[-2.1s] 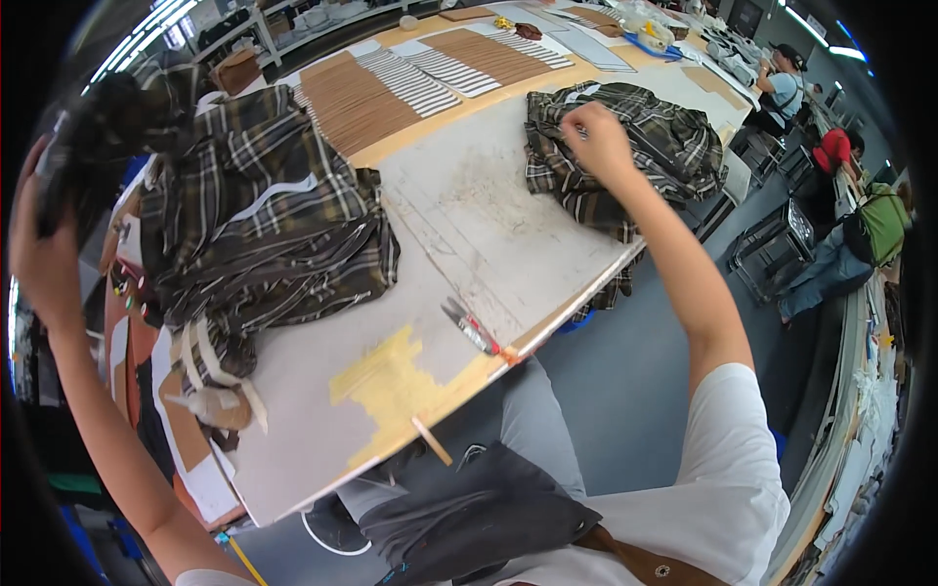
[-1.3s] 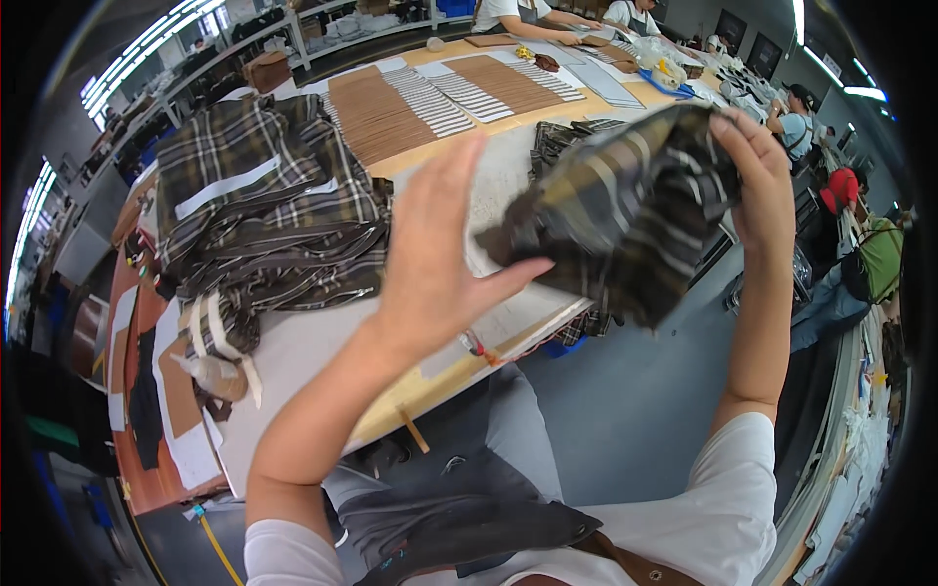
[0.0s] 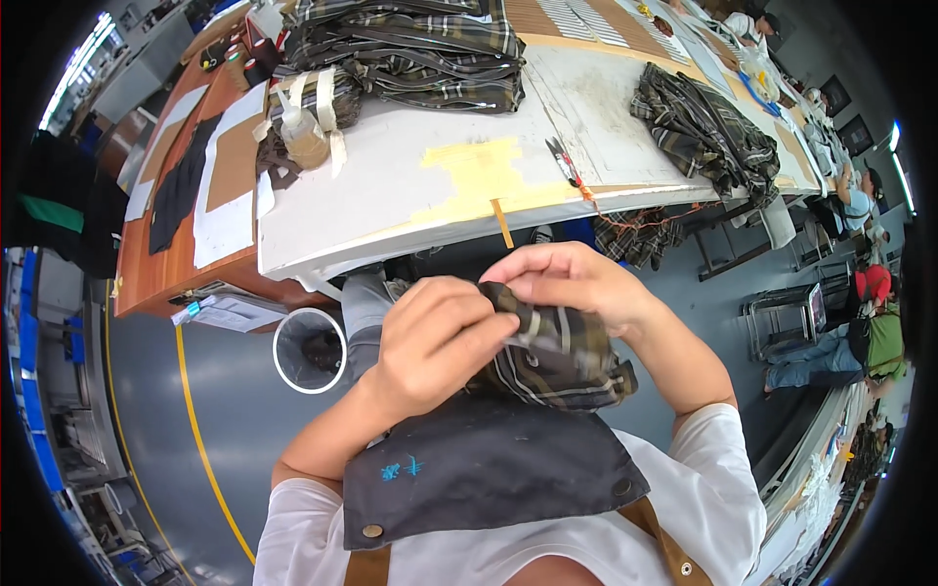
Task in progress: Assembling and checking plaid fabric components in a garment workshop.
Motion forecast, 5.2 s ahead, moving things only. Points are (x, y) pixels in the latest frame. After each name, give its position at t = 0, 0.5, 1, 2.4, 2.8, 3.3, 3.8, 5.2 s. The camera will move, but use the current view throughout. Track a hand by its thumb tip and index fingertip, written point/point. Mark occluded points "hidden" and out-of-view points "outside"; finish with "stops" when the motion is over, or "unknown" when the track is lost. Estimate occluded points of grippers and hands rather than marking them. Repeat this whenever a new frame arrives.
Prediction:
plaid fabric pouch with zipper: (545, 352) (520, 317) (569, 287) (482, 289) (487, 298) (487, 302) (494, 297) (506, 272)
left hand: (499, 334)/(508, 315) (487, 255)/(494, 231) (443, 259)/(447, 247) (470, 293)/(471, 291) (472, 298)/(499, 292) (480, 351)/(509, 322) (494, 296)/(516, 297) (499, 265)/(500, 273)
right hand: (519, 293)/(489, 283) (535, 268)/(538, 235) (637, 212)/(640, 193) (511, 294)/(517, 282) (515, 303)/(515, 293) (522, 318)/(509, 305) (523, 296)/(520, 284) (521, 285)/(528, 276)

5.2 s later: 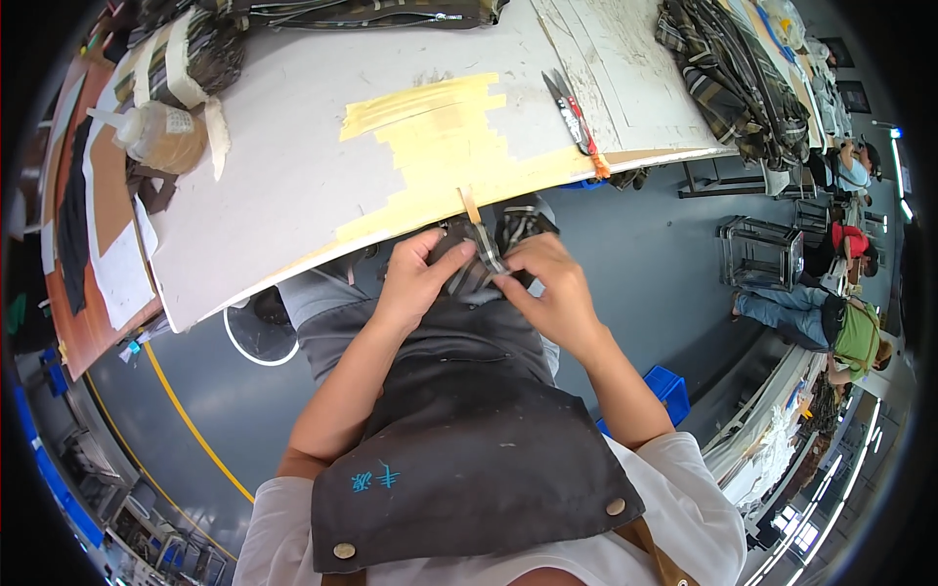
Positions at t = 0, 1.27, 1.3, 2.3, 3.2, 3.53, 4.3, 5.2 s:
plaid fabric pouch with zipper: (481, 256) (487, 303) (487, 303) (487, 306) (487, 308) (487, 309) (498, 297) (495, 292)
left hand: (471, 245)/(472, 251) (465, 240)/(469, 244) (465, 240)/(468, 243) (469, 236)/(466, 239) (470, 234)/(466, 236) (472, 236)/(465, 238) (496, 286)/(486, 288) (494, 286)/(488, 288)
right hand: (502, 279)/(511, 268) (481, 245)/(486, 229) (481, 245)/(486, 230) (488, 239)/(491, 233) (480, 226)/(485, 223) (477, 219)/(482, 224) (474, 218)/(482, 222) (480, 228)/(478, 217)

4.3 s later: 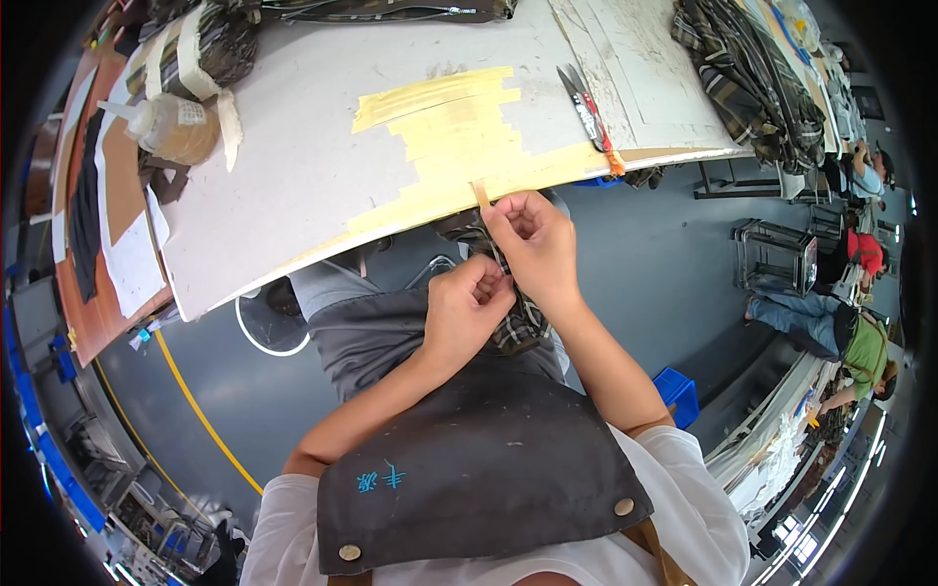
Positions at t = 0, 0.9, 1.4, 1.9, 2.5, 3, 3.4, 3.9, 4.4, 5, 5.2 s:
plaid fabric pouch with zipper: (510, 293) (507, 288) (502, 289) (498, 278) (491, 276) (491, 356) (472, 374) (497, 391) (659, 329) (613, 378) (599, 384)
left hand: (508, 282)/(498, 284) (507, 282)/(500, 284) (487, 279)/(472, 266) (476, 239)/(464, 240) (469, 278)/(487, 261) (453, 415)/(497, 374) (434, 409)/(471, 381) (445, 401)/(485, 362) (521, 383)/(525, 375) (617, 371)/(621, 343) (601, 387)/(602, 304)
right hand: (487, 213)/(495, 217) (493, 223)/(491, 212) (495, 251)/(495, 225) (483, 221)/(483, 207) (512, 301)/(519, 266) (527, 372)/(525, 361) (492, 410)/(487, 380) (485, 409)/(470, 377) (738, 290)/(732, 258) (678, 391)/(707, 317) (605, 409)/(648, 366)

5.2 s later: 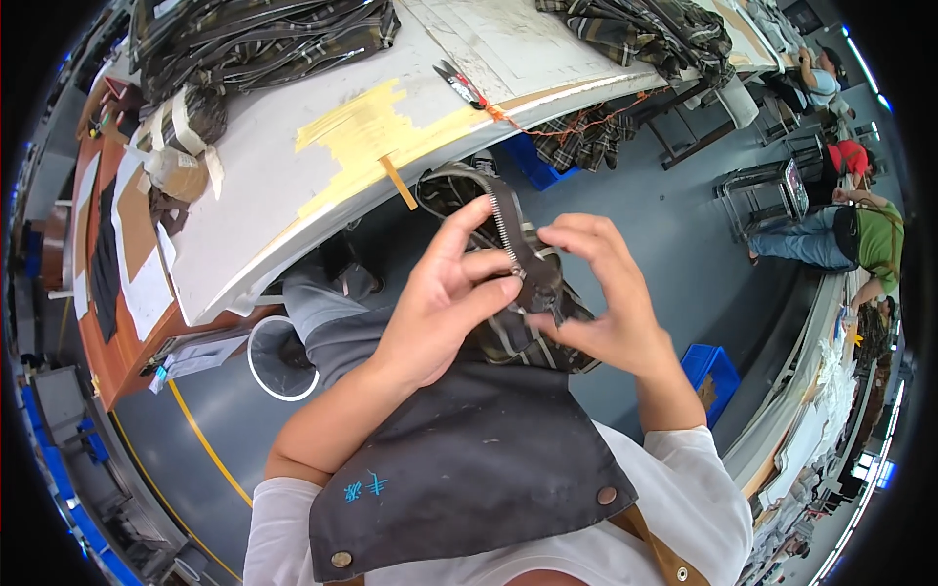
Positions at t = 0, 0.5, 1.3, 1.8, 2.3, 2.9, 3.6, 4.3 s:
plaid fabric pouch with zipper: (516, 278) (474, 319) (441, 274) (436, 264) (434, 259) (436, 261) (430, 255) (428, 257)
left hand: (511, 274)/(494, 207) (459, 414)/(471, 323) (421, 255)/(448, 253) (411, 243)/(442, 242) (411, 237)/(437, 237) (415, 232)/(437, 233) (405, 215)/(430, 217) (406, 214)/(426, 214)
right hand: (545, 315)/(549, 236) (563, 338)/(548, 324) (461, 254)/(459, 244) (451, 234)/(454, 233) (450, 228)/(453, 230) (454, 224)/(457, 225) (441, 207)/(444, 208) (441, 214)/(448, 213)

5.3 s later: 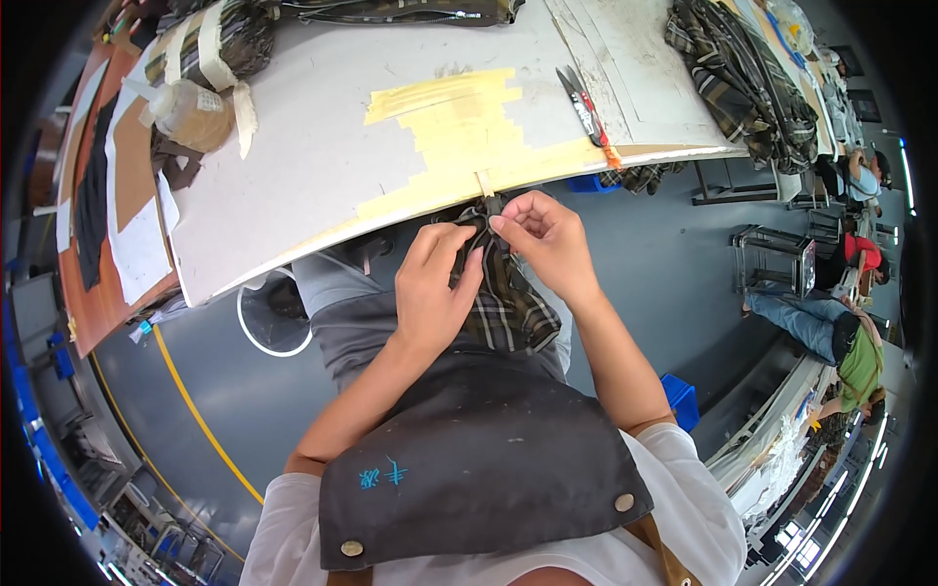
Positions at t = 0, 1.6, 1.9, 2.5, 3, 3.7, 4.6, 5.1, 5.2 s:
red-handled thread snips: (583, 107) (583, 107) (583, 107) (583, 107) (583, 107) (583, 107) (577, 146) (525, 256) (525, 252)
left hand: (478, 248)/(468, 227) (483, 228)/(484, 223) (486, 225)/(483, 221) (487, 219)/(488, 221) (487, 217)/(486, 222) (483, 209)/(484, 213) stops
right hand: (499, 220)/(503, 219) (499, 221)/(500, 223) (503, 224)/(502, 223) (507, 211)/(505, 209) (502, 213)/(503, 215) (500, 211)/(504, 209) (568, 162)/(552, 172) (534, 236)/(521, 278) (533, 229)/(517, 270)

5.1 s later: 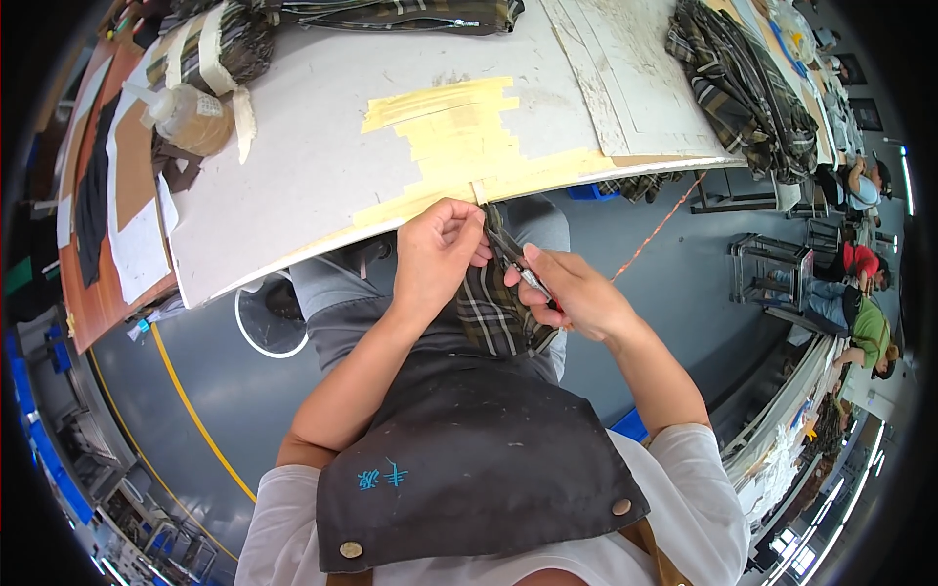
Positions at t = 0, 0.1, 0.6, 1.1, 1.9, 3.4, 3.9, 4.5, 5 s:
plaid fabric pouch with zipper: (498, 300) (498, 301) (502, 298) (502, 303) (502, 302) (494, 290) (495, 289) (496, 329) (485, 357)
red-handled thread snips: (520, 267) (520, 263) (520, 223) (579, 122) stops
left hand: (479, 216)/(483, 218) (478, 217)/(483, 219) (479, 219)/(481, 222) (479, 216)/(484, 220) (483, 226)/(480, 228) (471, 235)/(475, 229) (469, 232)/(472, 228) (439, 356)/(474, 309) (422, 386)/(467, 338)
right hand: (529, 247)/(515, 288) (529, 240)/(512, 279) (524, 212)/(508, 246) (495, 231)/(507, 232) (494, 221)/(501, 220) (494, 226)/(498, 220) (493, 203)/(496, 216) (538, 346)/(548, 334) (533, 370)/(532, 359)

